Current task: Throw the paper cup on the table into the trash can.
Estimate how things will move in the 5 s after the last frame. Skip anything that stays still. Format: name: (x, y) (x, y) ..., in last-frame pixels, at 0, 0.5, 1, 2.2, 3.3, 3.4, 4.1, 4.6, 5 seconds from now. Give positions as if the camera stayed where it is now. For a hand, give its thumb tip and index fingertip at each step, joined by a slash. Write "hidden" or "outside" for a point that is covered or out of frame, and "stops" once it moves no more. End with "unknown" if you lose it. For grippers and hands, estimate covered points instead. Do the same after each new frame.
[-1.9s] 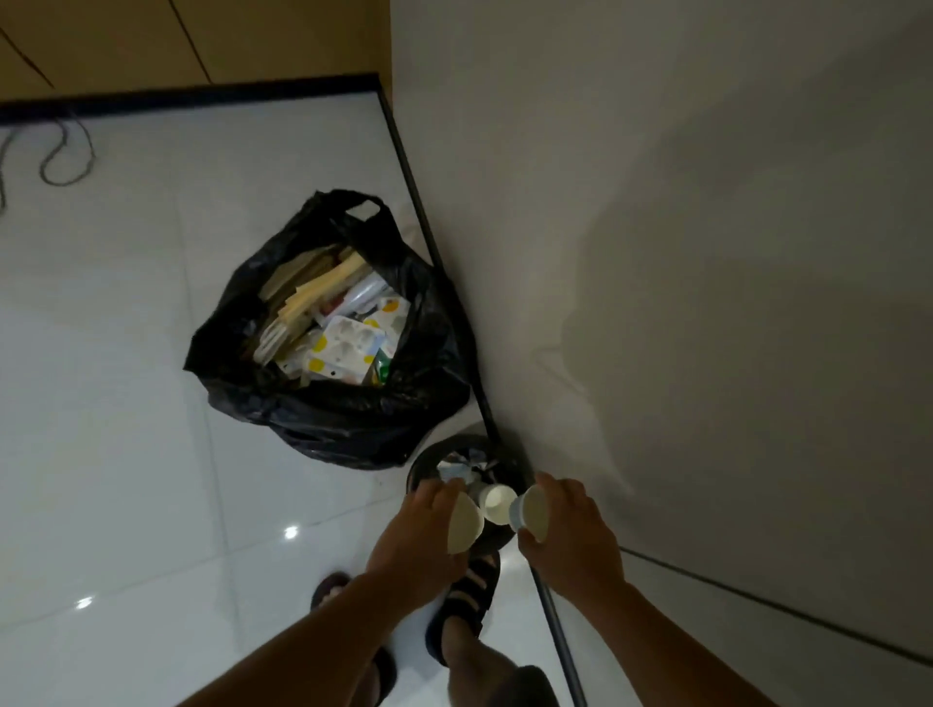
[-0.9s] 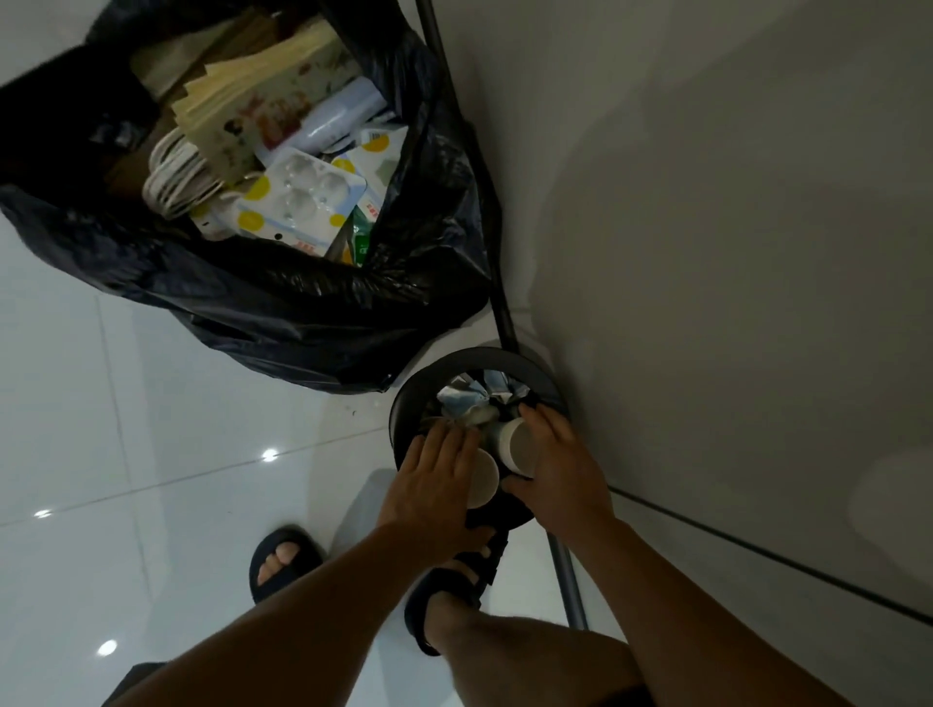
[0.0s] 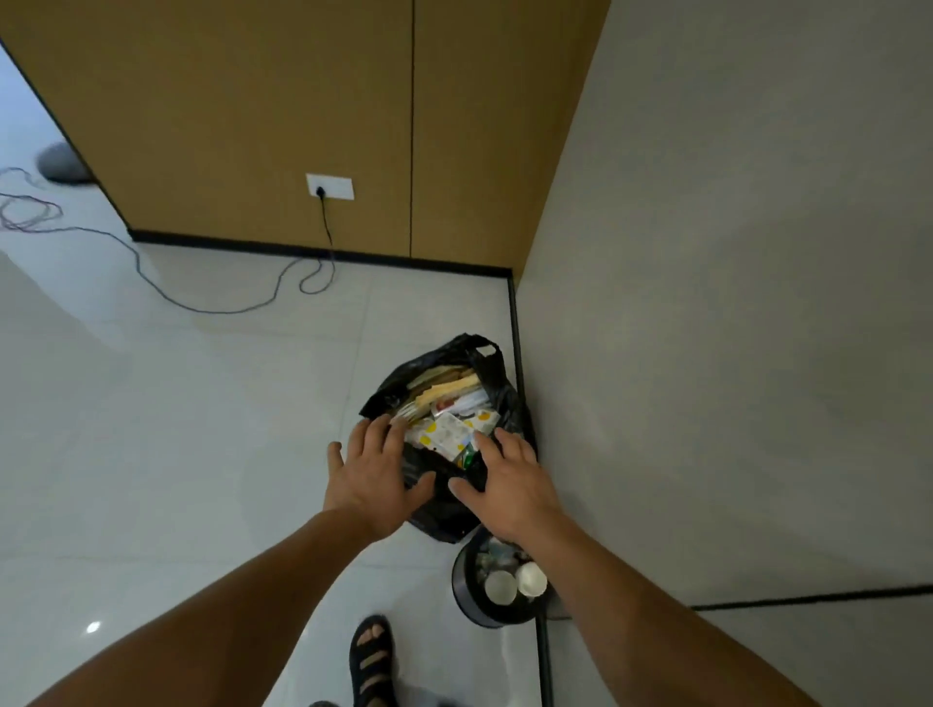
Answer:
left hand: (432, 467)/(397, 410) (200, 553)/(114, 490) unknown
right hand: (452, 475)/(479, 425) (319, 538)/(350, 449) outside unknown

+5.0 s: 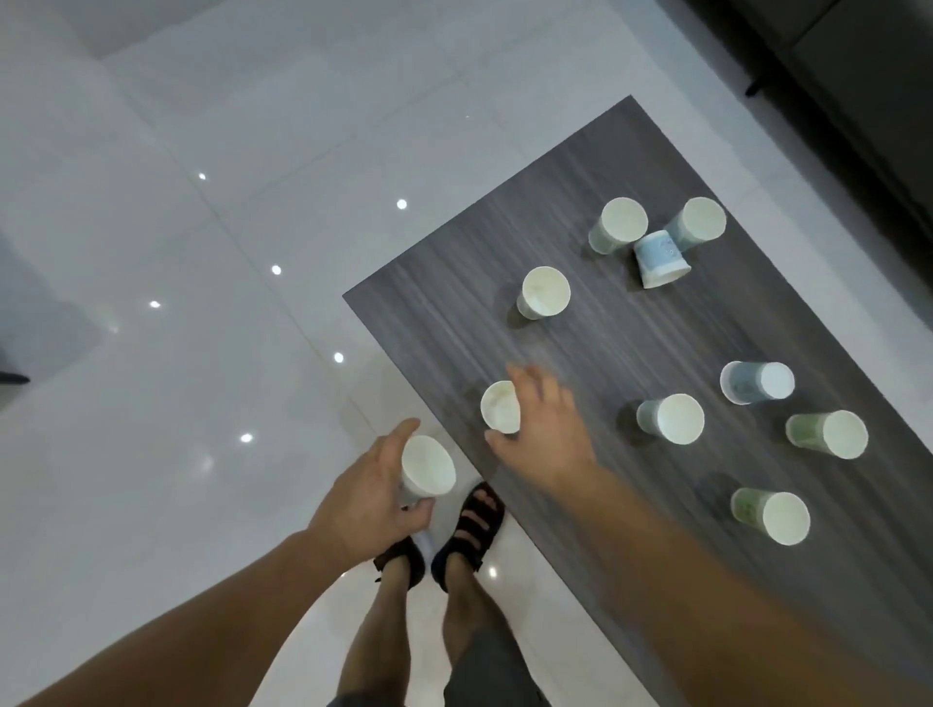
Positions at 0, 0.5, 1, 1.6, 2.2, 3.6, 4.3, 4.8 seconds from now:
white paper cup: (426, 468) (421, 416) (660, 372) outside hidden hidden hidden outside
blue and white paper cup: (501, 407) (517, 402) (746, 431) outside hidden hidden hidden outside
left hand: (436, 502)/(420, 418) (437, 452)/(406, 370) (678, 444)/(703, 283) outside unknown
right hand: (487, 429)/(510, 363) (518, 424)/(519, 369) (777, 486)/(817, 398) outside unknown

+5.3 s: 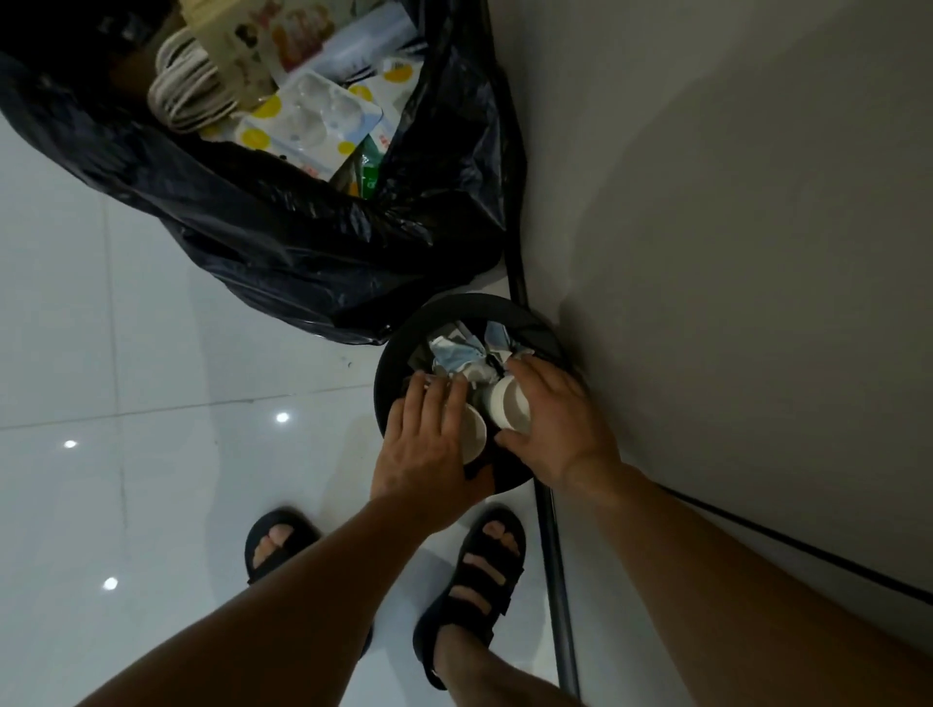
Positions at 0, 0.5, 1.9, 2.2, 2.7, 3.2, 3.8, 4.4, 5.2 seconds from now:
blue and white paper cup: (509, 404) (514, 376) stops
left hand: (509, 464)/(457, 378) (393, 454)/(320, 326) unknown
right hand: (497, 430)/(511, 351) (449, 468)/(488, 330) unknown

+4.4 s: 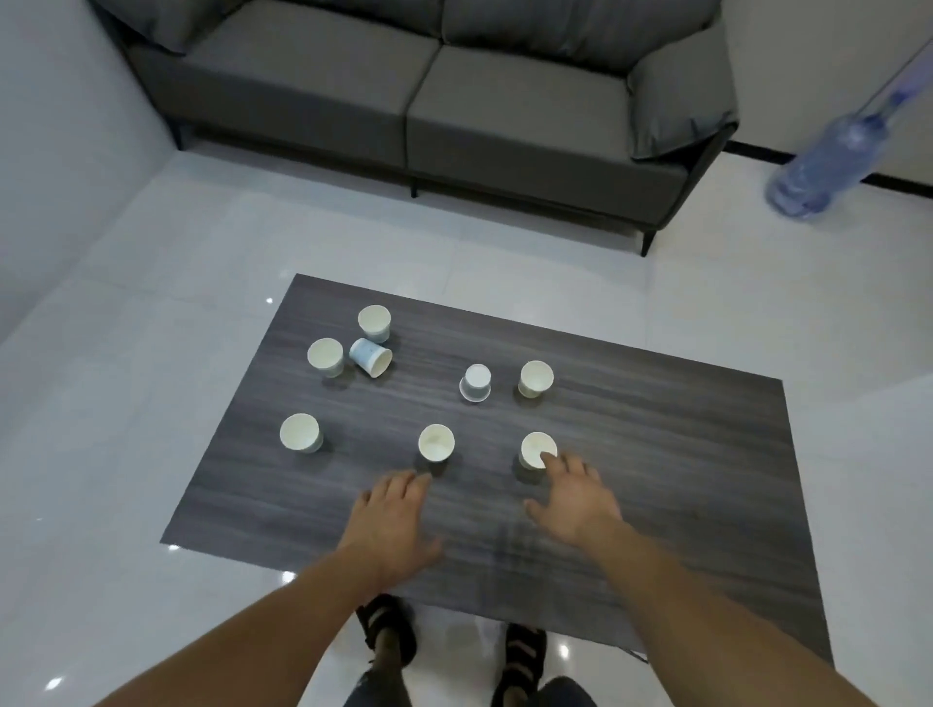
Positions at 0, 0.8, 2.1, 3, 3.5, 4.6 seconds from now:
green and white paper cup: (536, 452) (471, 479) (470, 431) outside hidden hidden
white paper cup: (436, 445) (436, 445) (407, 422) outside outside hidden
left hand: (443, 532)/(426, 464) (425, 491)/(420, 436) (408, 435)/(404, 379) outside unknown
right hand: (524, 499)/(545, 452) (461, 483)/(480, 459) (464, 447)/(477, 412) outside unknown

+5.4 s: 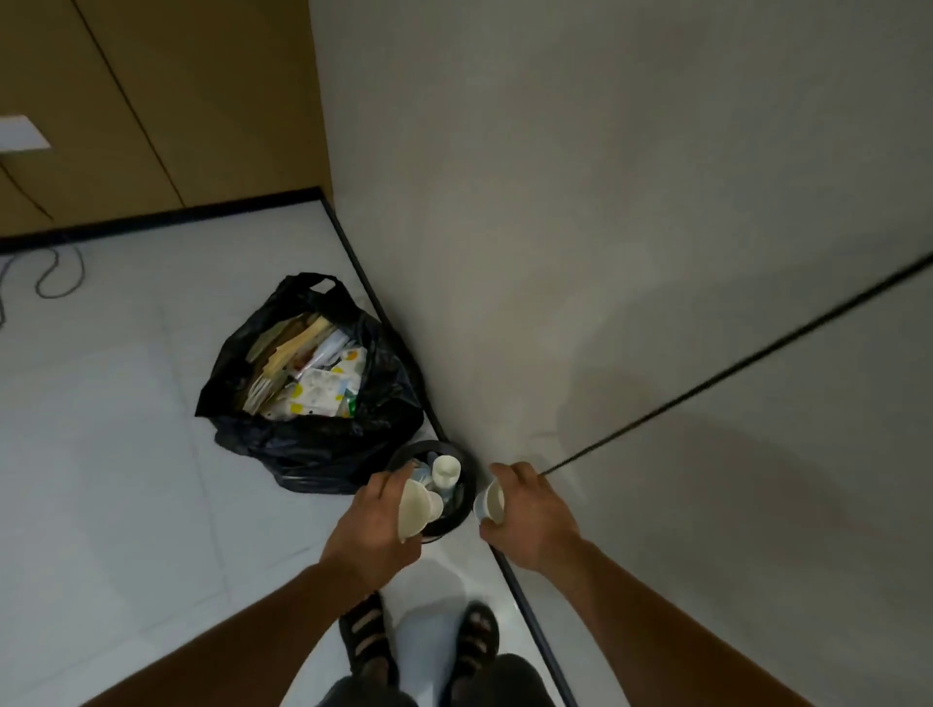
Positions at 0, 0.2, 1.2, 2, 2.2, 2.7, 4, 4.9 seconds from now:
green and white paper cup: (490, 501) (469, 458) (440, 488) (444, 567) (446, 603) outside hidden hidden
white paper cup: (414, 510) (417, 477) (433, 504) (399, 509) hidden hidden hidden hidden
left hand: (422, 536)/(408, 463) (430, 497)/(406, 445) (448, 524)/(414, 489) (371, 536)/(309, 501) (333, 586)/(245, 561) outside unknown
right hand: (478, 523)/(491, 463) (462, 472)/(468, 429) (442, 505)/(428, 464) (388, 526)/(366, 468) (373, 570)/(340, 506) outside unknown

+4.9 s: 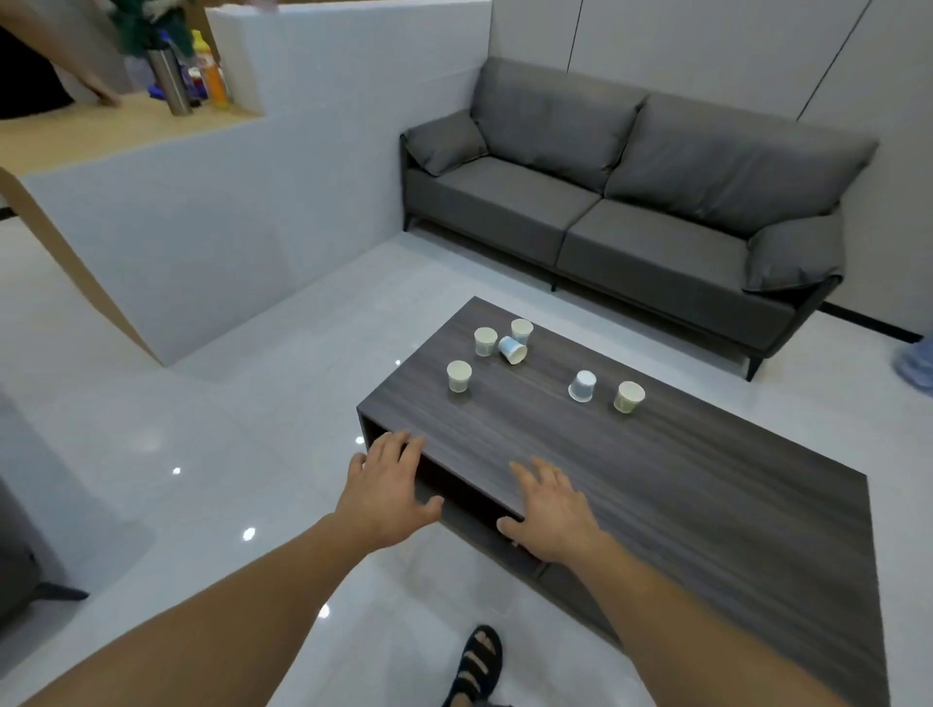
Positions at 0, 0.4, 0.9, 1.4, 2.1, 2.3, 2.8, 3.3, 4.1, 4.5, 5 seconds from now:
blue and white paper cup: (459, 376) (459, 376) (459, 376) (455, 375) (435, 349) (429, 354) (450, 287) (497, 296) outside hidden hidden
blue and white paper cup: (485, 341) (485, 341) (485, 341) (485, 341) (483, 341) (479, 355) (476, 317) (522, 347) outside hidden hidden
left hand: (442, 491)/(421, 430) (426, 382)/(406, 338) (411, 332)/(410, 302) (425, 363)/(423, 340) (438, 357)/(438, 328) (435, 357)/(430, 338) (450, 295)/(454, 267) (486, 299)/(513, 273) outside unknown
right hand: (499, 517)/(516, 456) (473, 397)/(485, 358) (444, 351)/(463, 332) (447, 379)/(457, 358) (473, 337)/(484, 315) (474, 352)/(475, 334) (472, 307)/(478, 293) (501, 330)/(533, 316) outside unknown

